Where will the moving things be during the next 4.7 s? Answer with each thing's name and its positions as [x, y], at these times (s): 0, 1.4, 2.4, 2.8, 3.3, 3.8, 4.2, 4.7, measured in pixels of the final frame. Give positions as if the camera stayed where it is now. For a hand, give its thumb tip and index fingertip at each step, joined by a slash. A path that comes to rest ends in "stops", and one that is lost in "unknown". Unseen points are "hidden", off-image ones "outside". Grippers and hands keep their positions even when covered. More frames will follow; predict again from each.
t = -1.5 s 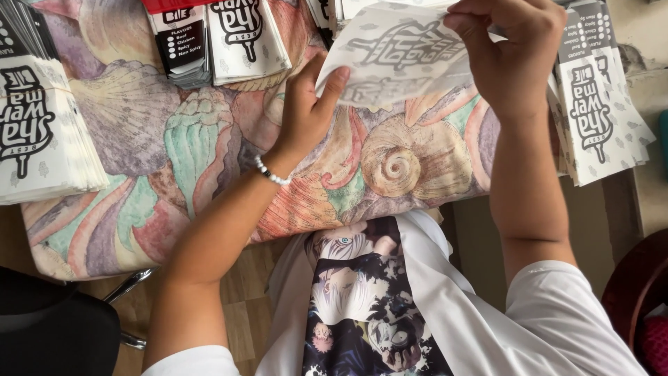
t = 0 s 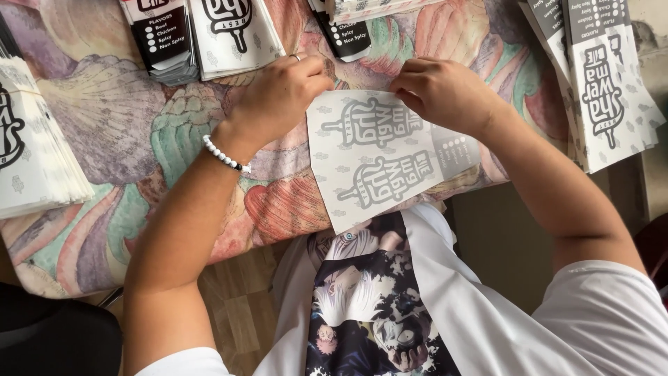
left hand: [316, 84]/[329, 86] [326, 99]/[323, 95] [343, 116]/[356, 89] [340, 119]/[356, 89] [321, 108]/[371, 87] [344, 113]/[381, 93] [335, 116]/[385, 95] [351, 113]/[371, 95]
right hand: [396, 94]/[392, 95] [401, 97]/[354, 91] [450, 89]/[425, 93] [464, 96]/[445, 92] [464, 101]/[419, 91] [461, 101]/[407, 93] [464, 105]/[458, 103] [393, 112]/[385, 100]

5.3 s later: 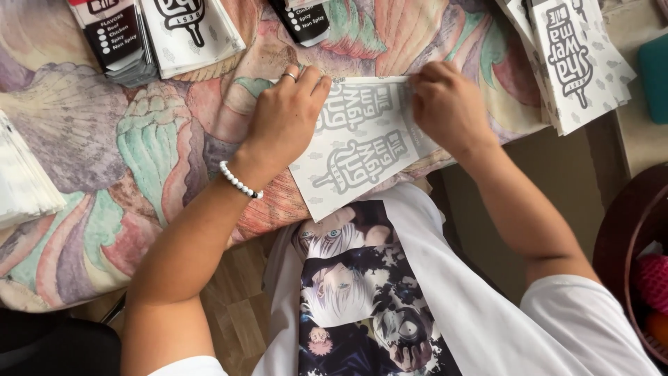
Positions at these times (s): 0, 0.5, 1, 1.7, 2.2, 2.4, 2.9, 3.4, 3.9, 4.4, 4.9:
white and black printed shawarma wrapper: [365, 136] [361, 133] [371, 138] [379, 18] [407, 34] [416, 67] [376, 80] [390, 83] [390, 95] stops
left hand: [302, 95]/[324, 79] [302, 90]/[318, 83] [377, 119]/[366, 79] [336, 28]/[318, 24] [302, 132]/[334, 54] [281, 50]/[301, 9] [301, 63]/[297, 63] [308, 98]/[312, 99] [319, 128]/[312, 135] [318, 131]/[314, 136] [319, 131]/[320, 129]
right hand: [415, 90]/[407, 87] [424, 79]/[416, 81] [438, 75]/[428, 59] [411, 61]/outside [453, 33]/[467, 12] [447, 25]/[455, 4] [376, 28]/[371, 8] [349, 143]/[347, 137] [358, 134]/[358, 133] [354, 127]/[351, 127] [389, 124]/[383, 125]

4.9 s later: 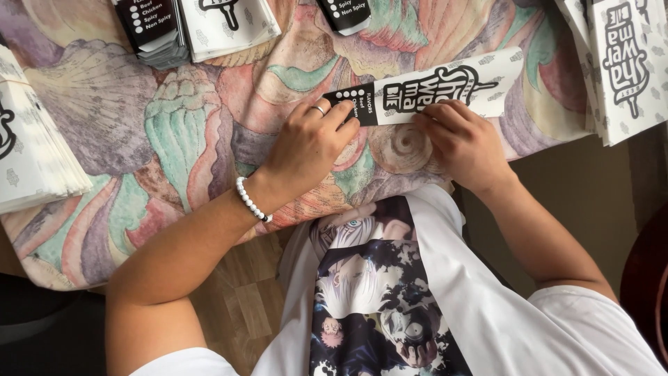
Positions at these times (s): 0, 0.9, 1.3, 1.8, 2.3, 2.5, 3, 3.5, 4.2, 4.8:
left hand: [350, 126]/[351, 124] [352, 126]/[351, 124] [354, 126]/[351, 123] [350, 123]/[358, 123] [342, 121]/[357, 122] [340, 127]/[366, 115] [322, 128]/[381, 110] [323, 129]/[383, 116] [352, 136]/[375, 116] [343, 131]/[395, 114]
right hand: [425, 123]/[418, 123] [452, 115]/[444, 115] [451, 114]/[444, 115] [460, 115]/[449, 116] [467, 116]/[457, 119] [475, 116]/[463, 117] [489, 115]/[464, 112] [496, 111]/[474, 110] [383, 77]/[386, 79] [487, 69]/[476, 52]

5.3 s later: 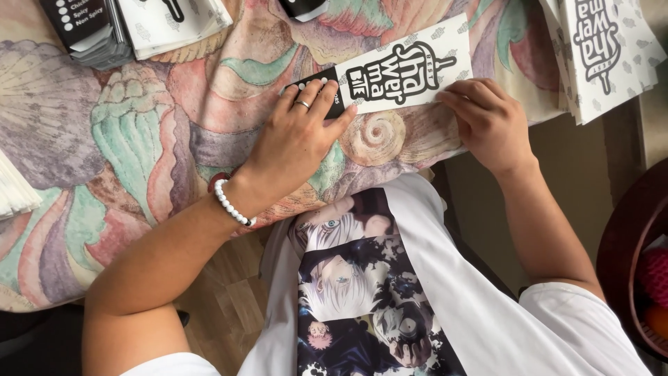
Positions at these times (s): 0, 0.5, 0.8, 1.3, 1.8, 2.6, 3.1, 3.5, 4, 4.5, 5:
white and black printed shawarma wrapper: [390, 73] [393, 74] [395, 74] [389, 71] [391, 73] [390, 69] [386, 62] [394, 61] [403, 66] [404, 65] [389, 73]
left hand: [316, 124]/[353, 109] [315, 118]/[338, 115] [317, 119]/[344, 109] [325, 122]/[361, 112] [321, 119]/[361, 112] [311, 119]/[354, 94] [312, 108]/[349, 88] [315, 107]/[353, 84] [327, 106]/[361, 87] [333, 106]/[358, 93] [334, 116]/[368, 114]
right hand: [465, 99]/[440, 95] [462, 97]/[441, 97] [459, 100]/[440, 97] [368, 69]/[348, 62] [505, 31]/[487, 9] [429, 140]/[419, 117] [401, 86]/[391, 77] [426, 121]/[422, 114] [462, 150]/[464, 148] [425, 180]/[421, 179] [427, 101]/[424, 103]

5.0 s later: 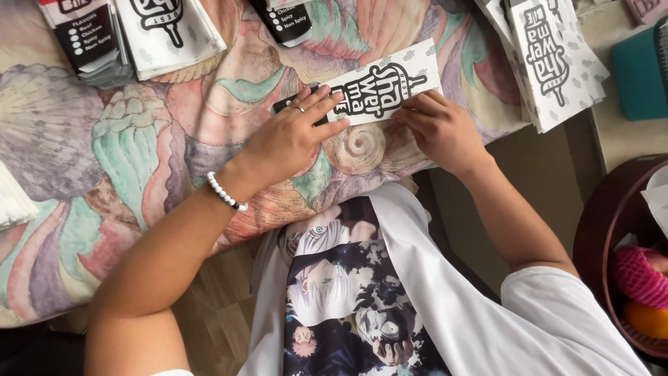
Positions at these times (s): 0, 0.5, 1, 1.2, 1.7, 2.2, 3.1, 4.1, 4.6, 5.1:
white and black printed shawarma wrapper: [365, 91] [370, 92] [370, 89] [368, 91] [365, 97] [362, 100] [363, 72] [544, 23] [548, 28] [548, 28]
left hand: [316, 129]/[348, 127] [315, 134]/[354, 116] [313, 137]/[351, 124] [311, 138]/[350, 124] [313, 127]/[322, 103] [326, 91]/[313, 90] [311, 40]/[305, 51] [277, 0]/outside outside outside
right hand: [401, 115]/[399, 117] [427, 115]/[416, 124] [352, 107]/[343, 77] [369, 93]/[349, 76] [409, 66]/[387, 55] [404, 68]/[392, 51] [406, 82]/[421, 32] outside outside outside

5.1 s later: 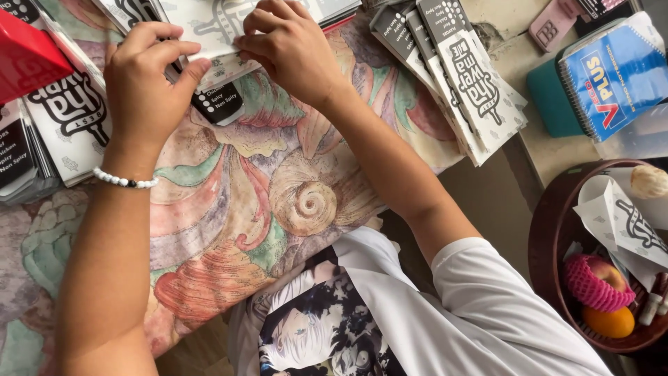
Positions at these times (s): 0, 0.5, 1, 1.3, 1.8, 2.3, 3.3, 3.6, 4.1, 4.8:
white and black printed shawarma wrapper: [238, 16] [224, 22] [226, 21] [228, 23] [230, 23] [229, 22] [228, 17] [225, 20] stops
left hand: [206, 60]/[196, 47] [199, 56]/[177, 39] [207, 53]/[181, 50] [201, 54]/[182, 56] [202, 49]/[184, 57] [208, 61]/[191, 61] [200, 49]/[189, 48] [218, 56]/[191, 54] [209, 45]/[183, 59] [204, 55]/[199, 53]
right hand: [236, 52]/[233, 44] [230, 46]/[242, 45] [234, 50]/[250, 48] [233, 49]/[246, 46] [235, 49]/[248, 46] [237, 38]/[243, 41] [235, 52]/[238, 47] [236, 36]/[248, 43] [231, 61]/[236, 48] [230, 54]/[236, 44]

